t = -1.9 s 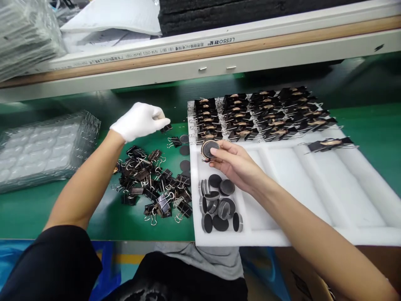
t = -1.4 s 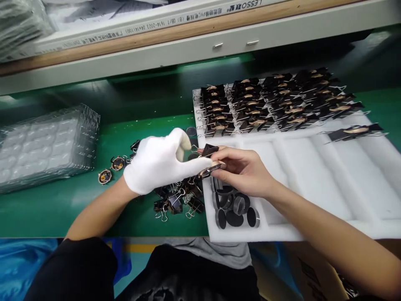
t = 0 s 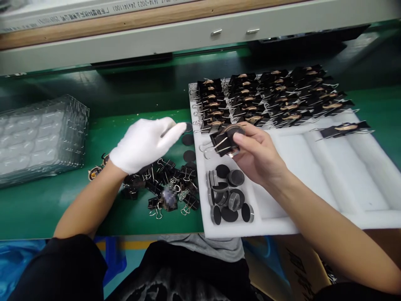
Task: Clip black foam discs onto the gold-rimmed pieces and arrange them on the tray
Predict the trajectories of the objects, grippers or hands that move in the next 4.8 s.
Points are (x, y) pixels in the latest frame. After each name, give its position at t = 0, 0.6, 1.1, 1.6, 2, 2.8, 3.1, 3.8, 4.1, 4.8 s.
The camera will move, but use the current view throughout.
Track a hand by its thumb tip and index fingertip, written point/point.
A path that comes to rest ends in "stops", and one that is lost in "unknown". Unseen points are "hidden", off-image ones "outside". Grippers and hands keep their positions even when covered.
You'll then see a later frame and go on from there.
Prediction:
gold-rimmed round piece: (234, 136) (227, 142) (218, 156) (216, 153) (218, 151) (212, 160) (216, 163) (226, 145) (225, 153) (223, 157)
black foam disc: (235, 136) (226, 143) (219, 158) (217, 154) (218, 152) (214, 162) (218, 166) (228, 146) (226, 156) (223, 155)
black binder clip: (222, 142) (221, 155) (210, 167) (216, 168) (219, 167) (203, 173) (203, 175) (236, 148) (234, 155) (231, 154)
black binder clip: (181, 129) (191, 125) (208, 145) (193, 148) (197, 148) (204, 148) (207, 151) (208, 149) (210, 155) (208, 156)
left hand: (180, 130)/(170, 144) (183, 122)/(162, 138) (204, 158)/(183, 153) (189, 144)/(164, 153) (180, 147)/(166, 153) (199, 146)/(181, 166) (205, 161)/(182, 160) (202, 156)/(180, 161) (207, 163)/(179, 165) (208, 154)/(192, 171)
right hand: (229, 135)/(229, 135) (222, 141)/(214, 138) (210, 160)/(209, 158) (213, 151)/(208, 154) (211, 148)/(210, 153) (205, 165)/(206, 164) (206, 169)/(207, 165) (216, 154)/(220, 144) (215, 163)/(217, 154) (214, 159)/(213, 142)

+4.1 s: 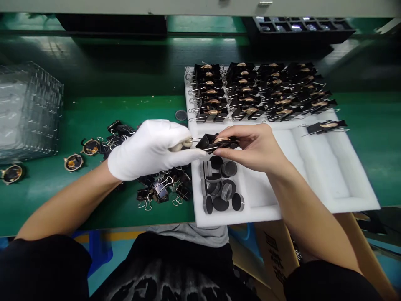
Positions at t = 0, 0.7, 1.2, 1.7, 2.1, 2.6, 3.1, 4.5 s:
gold-rimmed round piece: (223, 142) (221, 146) (217, 139) (256, 141) (347, 135) (332, 129) (333, 137) (333, 137)
gold-rimmed round piece: (91, 146) (91, 146) (91, 146) (91, 146) (91, 146) (91, 146) (91, 146) (207, 140)
black foam disc: (224, 145) (221, 144) (217, 141) (256, 144) (346, 138) (331, 132) hidden hidden
black foam disc: hidden hidden hidden hidden hidden hidden (229, 171) (213, 148)
black binder clip: (233, 144) (230, 142) (228, 141) (272, 139) (364, 135) (345, 129) (344, 136) (344, 136)
black binder clip: (207, 143) (205, 145) (204, 138) (243, 142) (330, 138) (320, 134) (318, 139) (318, 139)
left hand: (204, 151)/(173, 153) (206, 142)/(188, 160) (204, 141)/(196, 141) (195, 142)/(199, 123) (192, 142)/(198, 128) (175, 142)/(182, 121) (48, 114)/(70, 107) (205, 145)/(221, 114)
right hand: (212, 152)/(214, 143) (211, 148)/(211, 130) (207, 145)/(210, 138) (253, 144)/(248, 142) (348, 137)/(343, 133) (335, 135)/(338, 125) (233, 176)/(221, 163) (210, 152)/(211, 138)

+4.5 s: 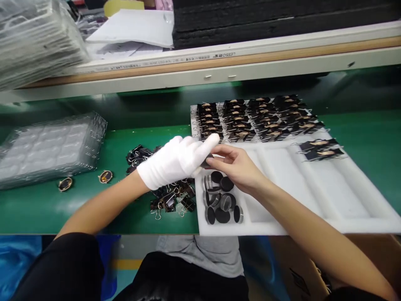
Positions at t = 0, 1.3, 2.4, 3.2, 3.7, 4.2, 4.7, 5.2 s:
gold-rimmed round piece: (207, 157) (210, 155) (211, 172) (219, 153) (221, 149) (231, 140) (214, 161) (213, 164)
black foam disc: (208, 161) (208, 155) (208, 172) (217, 154) (219, 149) (232, 140) (212, 161) (210, 165)
black binder clip: hidden (166, 143) (198, 165) (204, 157) (208, 151) (229, 151) (211, 173) (206, 176)
black binder clip: hidden hidden hidden hidden hidden (171, 171) (180, 153) (203, 159)
left hand: (204, 160)/(214, 138) (165, 140)/(167, 143) (199, 174)/(173, 171) (198, 166)/(178, 171) (194, 152)/(182, 166) (171, 168)/(157, 167) (178, 145)/(167, 151) (197, 169)/(181, 164)
right hand: (204, 164)/(207, 154) (208, 155)/(209, 150) (203, 175)/(200, 172) (211, 153)/(214, 149) (217, 144)/(217, 145) (229, 132)/(225, 141) (207, 162)/(204, 164) (206, 169)/(201, 167)

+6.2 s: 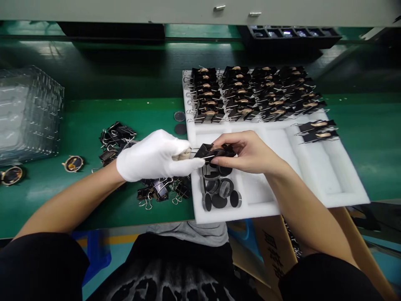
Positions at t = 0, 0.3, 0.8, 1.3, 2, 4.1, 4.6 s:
gold-rimmed round piece: (222, 150) (224, 150) (224, 153) (216, 150) (213, 140) (331, 146) (331, 146)
black foam disc: (222, 152) (222, 153) (222, 155) (215, 149) (214, 138) hidden hidden
black binder clip: (229, 151) (230, 150) hidden hidden (221, 133) (344, 145) (344, 145)
black binder clip: (205, 153) (207, 150) (209, 150) (201, 152) (202, 140) (314, 148) (314, 148)
left hand: (199, 162)/(172, 162) (199, 155)/(176, 159) (202, 154)/(176, 158) (203, 137)/(192, 158) (197, 140)/(194, 140) unknown
right hand: (211, 163)/(212, 157) (211, 165)/(215, 156) (211, 166)/(217, 154) (214, 149)/(209, 147) (212, 148)/(213, 137) (338, 146)/(345, 135) (228, 175)/(215, 176)

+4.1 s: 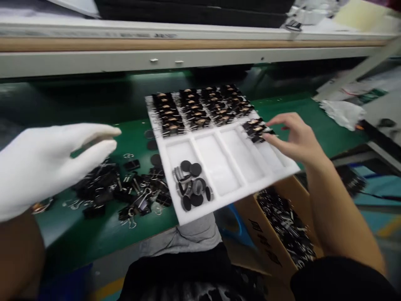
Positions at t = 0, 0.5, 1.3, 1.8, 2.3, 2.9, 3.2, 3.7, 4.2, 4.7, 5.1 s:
gold-rimmed round piece: (41, 205) (43, 203) (46, 202) (142, 164) (166, 148) (166, 148) (172, 145) (171, 149) (173, 160) (176, 145) (182, 139)
black foam disc: hidden (191, 178) (161, 176) (153, 159) (166, 150) (167, 150) (171, 145) (170, 151) (171, 162) (175, 146) (181, 139)
black binder clip: hidden hidden hidden hidden hidden hidden (126, 168) (158, 148) (160, 158) (162, 149) (171, 143)
right hand: (260, 137)/(262, 128) (196, 176)/(185, 179) (167, 175)/(162, 173) (167, 159)/(153, 165) (167, 150)/(164, 144) (163, 156)/(163, 150) (168, 147)/(169, 147) (168, 155)/(164, 150) (166, 167)/(164, 165) (169, 149)/(170, 147) (175, 139)/(176, 139)

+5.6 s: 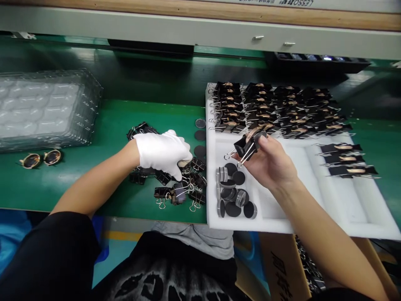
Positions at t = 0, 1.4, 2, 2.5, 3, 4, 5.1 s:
gold-rimmed round piece: (258, 135) (235, 156) (236, 157) (239, 152) (245, 156) (233, 147) (363, 176)
black foam disc: (260, 138) (238, 159) (238, 158) (240, 154) (244, 158) (231, 150) hidden
black binder clip: (246, 147) (225, 169) (230, 170) (236, 168) (253, 158) (244, 148) (378, 176)
black binder clip: (185, 166) (221, 152) (215, 151) (224, 144) (229, 155) (220, 146) (344, 177)
left hand: (178, 178)/(174, 166) (221, 145)/(195, 151) (218, 155)/(190, 153) (214, 142)/(188, 146) (219, 153)/(196, 157) (224, 153)/(211, 157) (203, 140)/(205, 133)
right hand: (255, 134)/(248, 140) (233, 160)/(226, 156) (236, 154)/(228, 153) (234, 156)/(235, 150) (229, 166)/(232, 155) (233, 153)/(235, 142) (366, 182)/(360, 175)

